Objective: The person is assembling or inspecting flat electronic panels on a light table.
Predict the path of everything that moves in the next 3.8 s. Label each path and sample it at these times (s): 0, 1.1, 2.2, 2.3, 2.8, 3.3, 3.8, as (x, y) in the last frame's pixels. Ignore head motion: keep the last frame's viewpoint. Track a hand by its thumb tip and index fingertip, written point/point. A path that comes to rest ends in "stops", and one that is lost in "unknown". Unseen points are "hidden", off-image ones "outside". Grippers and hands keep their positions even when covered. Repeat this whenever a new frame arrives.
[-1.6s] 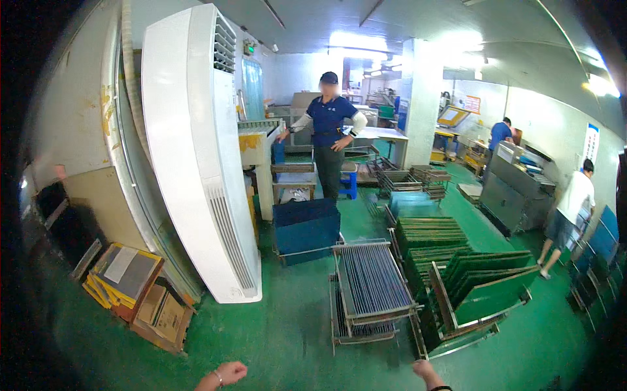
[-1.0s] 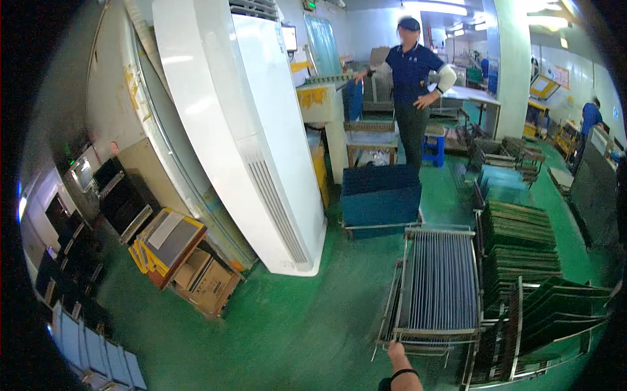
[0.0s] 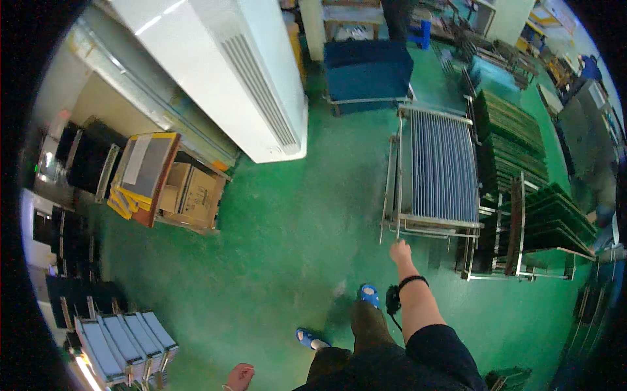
left hand: (253, 372)/(250, 366) outside outside outside (100, 376)/(101, 375) (94, 354)/(97, 354) (98, 353)/(99, 357)
right hand: (394, 246)/(401, 242) (184, 295)/(185, 293) (92, 344)/(96, 344) (91, 343)/(95, 341) (90, 343)/(96, 338) (85, 335)/(94, 332) (84, 332)/(95, 334)

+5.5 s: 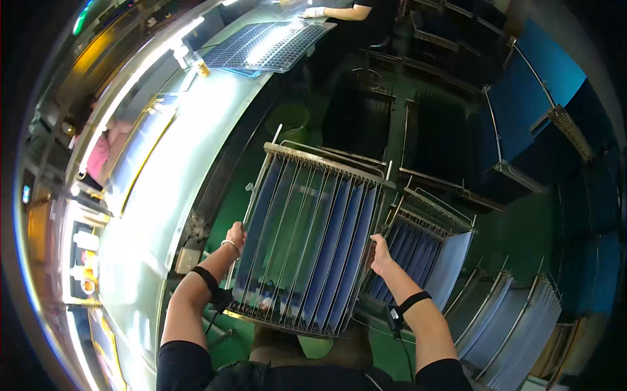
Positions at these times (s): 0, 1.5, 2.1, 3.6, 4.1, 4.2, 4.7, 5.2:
light blue flat panel: hidden (291, 221) (290, 224) (434, 268) (416, 268) (416, 268) (416, 268) hidden
left hand: (239, 221)/(245, 231) (287, 233)/(285, 232) (282, 238)/(280, 239) (445, 274)/(441, 276) (356, 289)/(352, 285) (318, 293)/(314, 291) (251, 350)/(252, 346) outside
right hand: (372, 232)/(364, 242) (363, 255)/(366, 252) (371, 299)/(374, 295) (432, 300)/(436, 294) (423, 294)/(434, 284) (420, 293)/(426, 285) (282, 294)/(276, 284) (155, 287)/(147, 278)

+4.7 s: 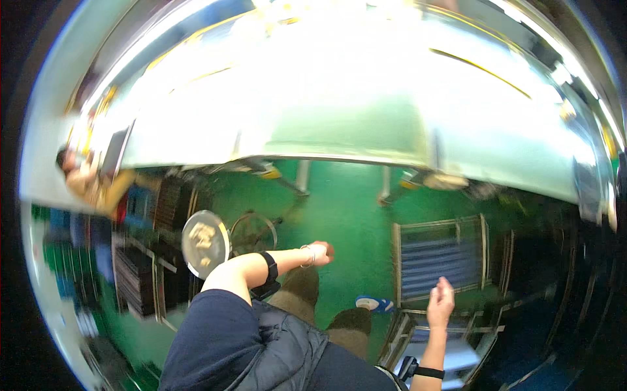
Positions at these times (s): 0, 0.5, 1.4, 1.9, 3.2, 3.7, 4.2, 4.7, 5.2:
round metal rolling stool: (206, 243) (202, 242) (303, 267) (317, 251) (317, 251) hidden hidden hidden hidden
left hand: (332, 258)/(332, 253) (236, 258)/(253, 257) (333, 275)/(345, 274) (339, 292)/(342, 296) unknown
right hand: (436, 290)/(442, 279) (391, 139)/(393, 120) (385, 193)/(392, 169) (398, 249)/(405, 230) (399, 168)/(426, 152) (419, 155)/(420, 132) (438, 150)/(432, 134) (440, 149)/(432, 129) (448, 142)/(444, 124)

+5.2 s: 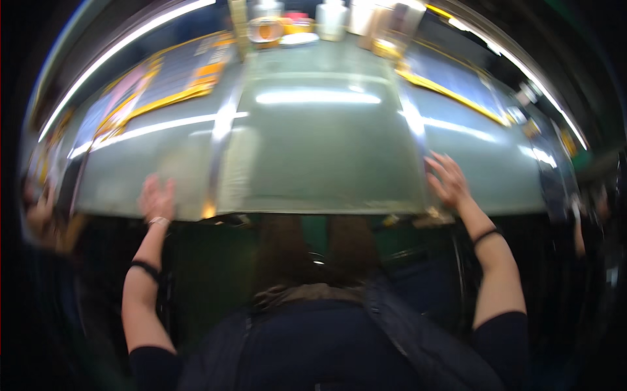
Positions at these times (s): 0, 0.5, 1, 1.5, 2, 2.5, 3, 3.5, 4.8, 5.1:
left hand: (169, 183)/(152, 176) (158, 163)/(149, 149) (433, 189)/(450, 168) (437, 211)/(454, 193) (442, 209)/(456, 192) (442, 201)/(451, 176) (435, 207)/(447, 185) (437, 208)/(456, 191) (436, 212)/(464, 192) (442, 220)/(463, 199)
right hand: (434, 177)/(431, 159) (446, 278)/(452, 271) (396, 284)/(397, 278) (378, 244)/(376, 243) (384, 227)/(383, 224) (382, 286)/(385, 279) (415, 252)/(414, 259) (429, 257)/(426, 258) (426, 274)/(427, 272) (474, 262)/(474, 260)

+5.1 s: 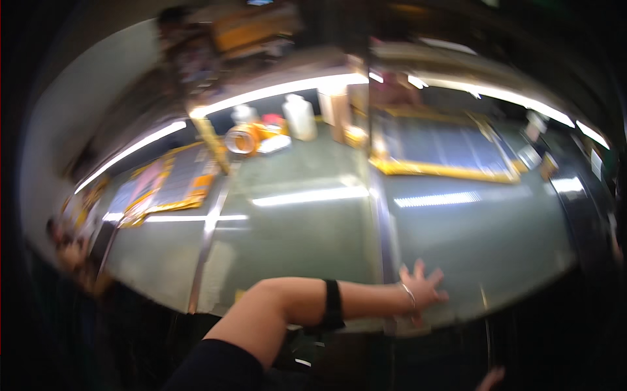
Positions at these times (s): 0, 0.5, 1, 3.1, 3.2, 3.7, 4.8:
light blue flat panel: hidden (431, 358) (428, 347) (319, 251) (302, 257) (288, 257) (288, 257)
circuit-patterned film sheet: hidden hidden hidden (92, 148) (92, 148) (119, 153) (162, 269)
circuit-patterned film sheet: hidden hidden hidden hidden hidden (116, 155) (84, 327)
left hand: (413, 325)/(445, 296) (400, 312)/(433, 286) (398, 314)/(429, 287) (138, 158)/(152, 161) (136, 140)/(151, 143) (125, 159)/(124, 155) (140, 328)/(140, 327)
right hand: (492, 338)/(493, 336) (451, 338)/(449, 345) (422, 334)/(423, 342) (374, 294)/(361, 279) (339, 306)/(336, 290) (349, 307)/(351, 295) (430, 310)/(439, 295)

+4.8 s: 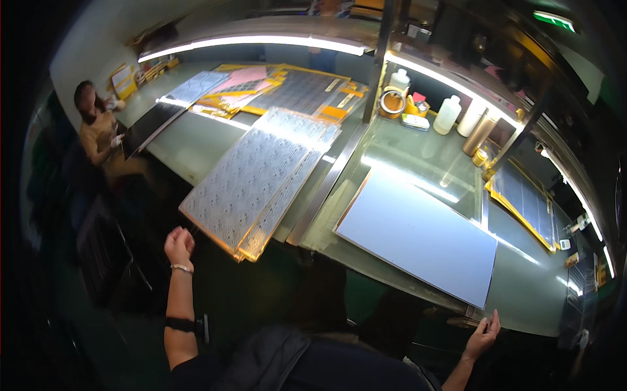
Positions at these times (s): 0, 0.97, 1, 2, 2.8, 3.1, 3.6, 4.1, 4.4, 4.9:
circuit-patterned film sheet: (255, 178) hidden hidden (257, 177) (276, 193) (284, 202) (299, 197) (311, 194) (313, 189) (308, 197)
left hand: (185, 229)/(184, 228) (329, 210)/(327, 206) (326, 206)/(324, 205) (269, 281)/(257, 241) (297, 281)/(306, 268) (292, 294)/(295, 276) (292, 288)/(292, 279) (305, 240)/(308, 240) (321, 226)/(323, 217) (276, 165)/(274, 154)
right hand: (487, 320)/(496, 311) (487, 307)/(488, 302) (487, 306)/(487, 301) (468, 272)/(470, 263) (317, 214)/(308, 213) (314, 227)/(311, 217) (323, 230)/(322, 220) (343, 214)/(337, 211) (334, 216)/(333, 206) (348, 210)/(346, 198)

